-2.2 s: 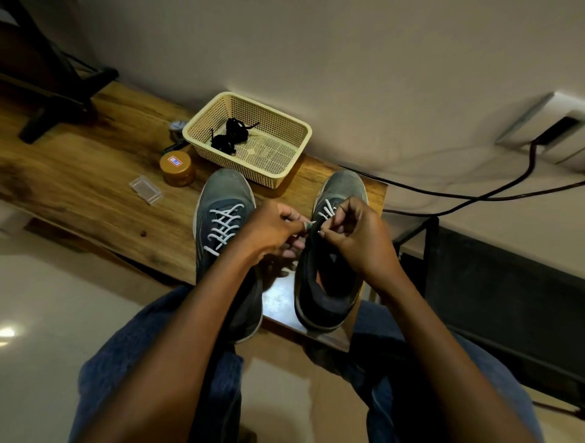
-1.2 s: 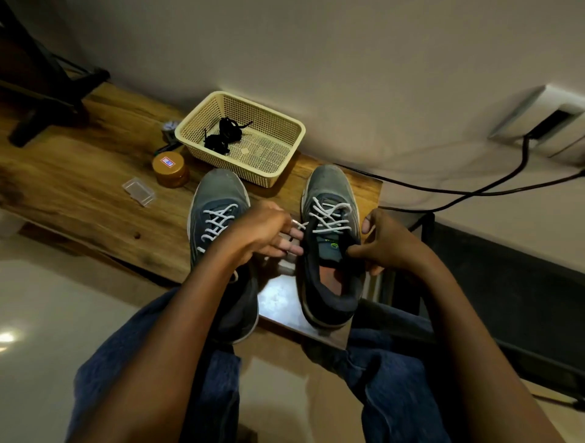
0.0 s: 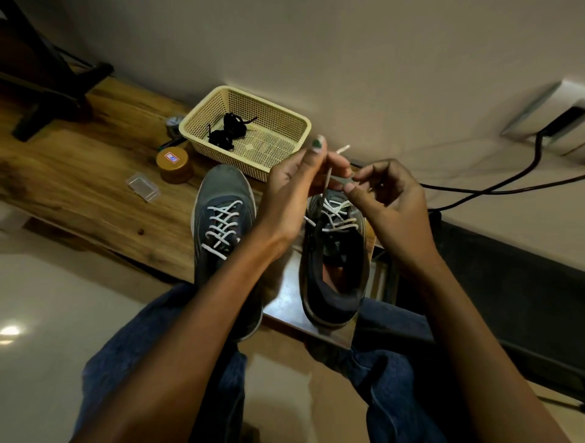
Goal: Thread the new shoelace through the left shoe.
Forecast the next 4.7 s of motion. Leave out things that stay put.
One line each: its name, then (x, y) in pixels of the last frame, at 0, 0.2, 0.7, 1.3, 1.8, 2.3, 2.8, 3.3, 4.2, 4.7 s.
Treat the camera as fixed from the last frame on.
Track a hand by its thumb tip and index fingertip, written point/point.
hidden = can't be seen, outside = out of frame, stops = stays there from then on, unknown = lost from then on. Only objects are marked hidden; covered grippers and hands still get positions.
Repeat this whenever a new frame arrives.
grey sneaker: (335, 251) (335, 251) (337, 248) (340, 250) (340, 250) (343, 252) stops
white shoelace: (335, 208) (333, 209) (345, 217) (348, 213) (349, 215) (348, 216) (348, 213) (347, 212) (350, 215) (353, 216)
left hand: (319, 147)/(342, 165) (315, 151)/(312, 124) (345, 195)/(350, 197) (352, 202)/(358, 174) (352, 207)/(355, 205) (350, 224)/(351, 224) (357, 230)/(357, 229) (361, 224)/(358, 222) (358, 234)/(348, 223) (354, 236)/(348, 226)
right hand: (348, 184)/(355, 179) (361, 187)/(361, 187) (355, 235)/(361, 238) (361, 209)/(353, 207) (367, 208)/(361, 212) (365, 242)/(363, 238) (366, 243)/(368, 239) (364, 243)/(366, 237) (364, 234)/(363, 238) (364, 234)/(363, 238)

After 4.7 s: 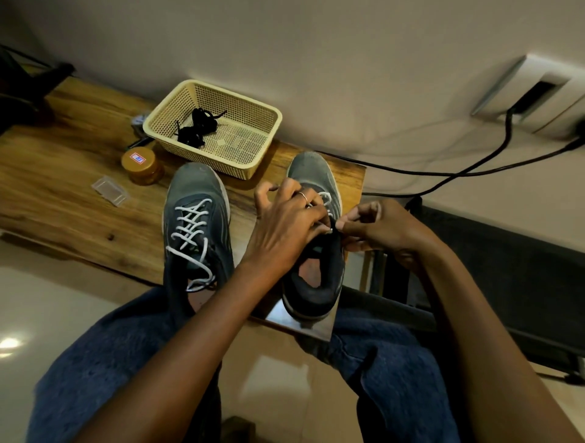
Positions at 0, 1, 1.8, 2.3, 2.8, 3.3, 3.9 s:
grey sneaker: (318, 245) (316, 245) (312, 236) stops
white shoelace: (325, 206) (328, 222) (314, 210) stops
left hand: (327, 227)/(320, 217) (330, 219)/(329, 210) (312, 232)/(283, 186) (287, 192)/(299, 190) (291, 198)/(296, 180) (296, 197)/(301, 193) (291, 196)/(296, 197)
right hand: (335, 224)/(335, 229) (341, 224)/(335, 229) (368, 200)/(357, 212) (330, 203)/(330, 200) (330, 192)/(332, 198) (329, 200)/(332, 206) (339, 194)/(337, 201)

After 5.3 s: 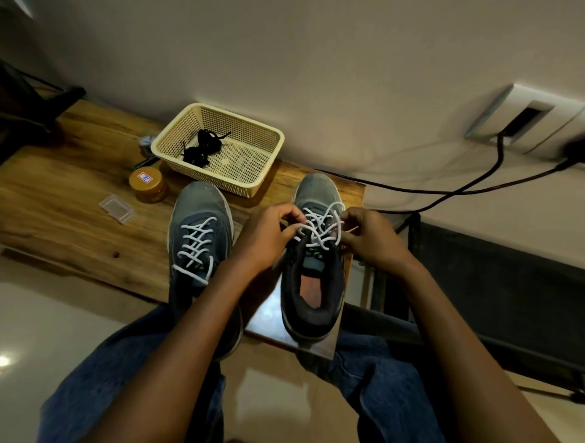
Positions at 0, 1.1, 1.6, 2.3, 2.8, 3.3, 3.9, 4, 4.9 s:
left hand: (303, 225)/(308, 225) (300, 220)/(305, 218) (293, 217)/(298, 218) (298, 233)/(302, 230) (301, 234)/(304, 233) (300, 234)/(303, 233) (299, 226)/(302, 228) (294, 214)/(296, 216) (292, 211)/(297, 219)
right hand: (331, 229)/(332, 229) (339, 221)/(338, 226) (337, 220)/(336, 226) (335, 237)/(335, 242) (346, 225)/(344, 228) (335, 234)/(333, 235) (355, 224)/(347, 226) (357, 225)/(350, 225) (356, 223)/(352, 222)

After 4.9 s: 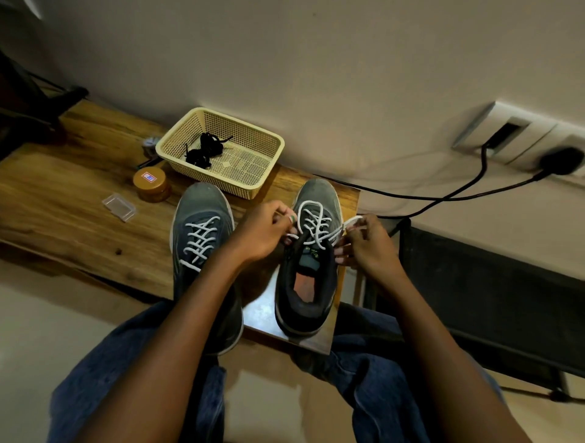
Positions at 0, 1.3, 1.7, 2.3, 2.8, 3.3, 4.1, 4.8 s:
left hand: (293, 212)/(297, 219) (296, 240)/(294, 237) (297, 234)/(295, 235) (286, 214)/(287, 223) (283, 217)/(285, 224) (292, 228)/(295, 234) (296, 228)/(294, 237) (319, 187)/(324, 181)
right hand: (352, 225)/(349, 223) (335, 241)/(332, 249) (338, 240)/(337, 251) (346, 238)/(339, 247) (352, 240)/(345, 246) (352, 233)/(347, 242) (344, 240)/(341, 253) (357, 188)/(346, 190)

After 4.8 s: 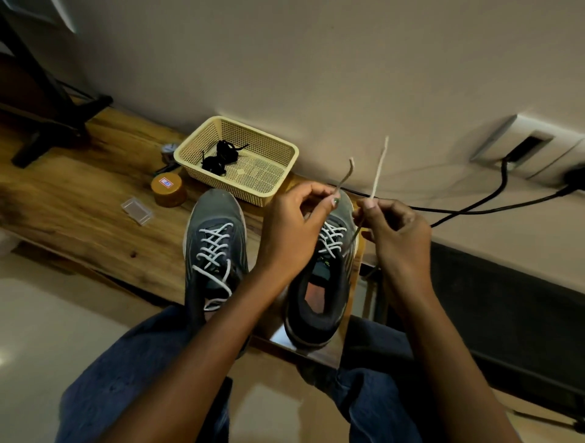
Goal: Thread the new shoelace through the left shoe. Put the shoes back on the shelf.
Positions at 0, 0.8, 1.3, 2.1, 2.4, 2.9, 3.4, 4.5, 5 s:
grey sneaker: (322, 272) (322, 272) (322, 272) (340, 253) (341, 249) (345, 276) (331, 297) outside (534, 316)
grey sneaker: (215, 265) (215, 265) (215, 265) (215, 265) (215, 265) (217, 257) (239, 277) (477, 295) (454, 293)
white shoelace: (334, 235) (337, 233) (326, 231) (323, 241) stops
left hand: (332, 198)/(338, 192) (351, 188)/(354, 178) (313, 200)/(318, 197) (314, 273)/(313, 279) (316, 278)/(310, 280) (266, 323)/(235, 286) (256, 365)/(255, 335) (543, 398)/(561, 379) (486, 368)/(505, 352)
right hand: (371, 200)/(359, 202) (356, 200)/(358, 191) (326, 245)/(329, 247) (327, 287)/(315, 278) (317, 291)/(314, 302) (288, 332)/(302, 316) (329, 353)/(332, 338) (580, 387)/(575, 367) (526, 379)/(522, 359)

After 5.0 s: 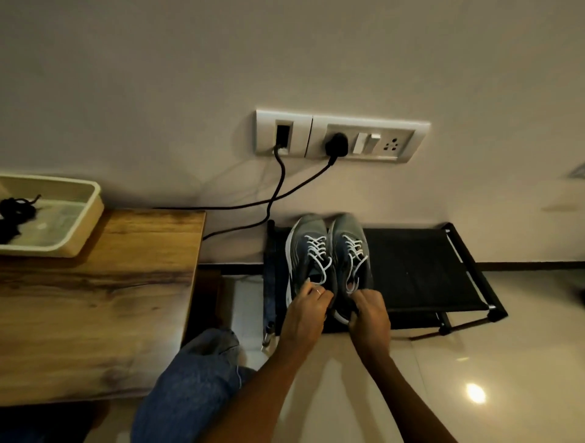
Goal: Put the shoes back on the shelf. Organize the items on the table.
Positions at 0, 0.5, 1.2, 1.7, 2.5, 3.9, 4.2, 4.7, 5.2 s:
grey sneaker: (350, 265) (351, 264) (315, 256) (315, 256) hidden hidden hidden hidden hidden
grey sneaker: (311, 265) (312, 263) (322, 258) (322, 258) hidden hidden hidden hidden hidden
small orange jar: outside outside outside outside outside (3, 238) (3, 238) hidden hidden
small clear plastic case: outside outside outside outside outside (11, 213) hidden hidden hidden
left hand: (325, 324)/(332, 305) (324, 313)/(329, 294) (227, 266)/(223, 224) outside outside outside outside outside outside
right hand: (357, 319)/(348, 305) (353, 312)/(350, 290) (246, 254)/(252, 248) outside outside outside (17, 236)/(28, 234) outside outside

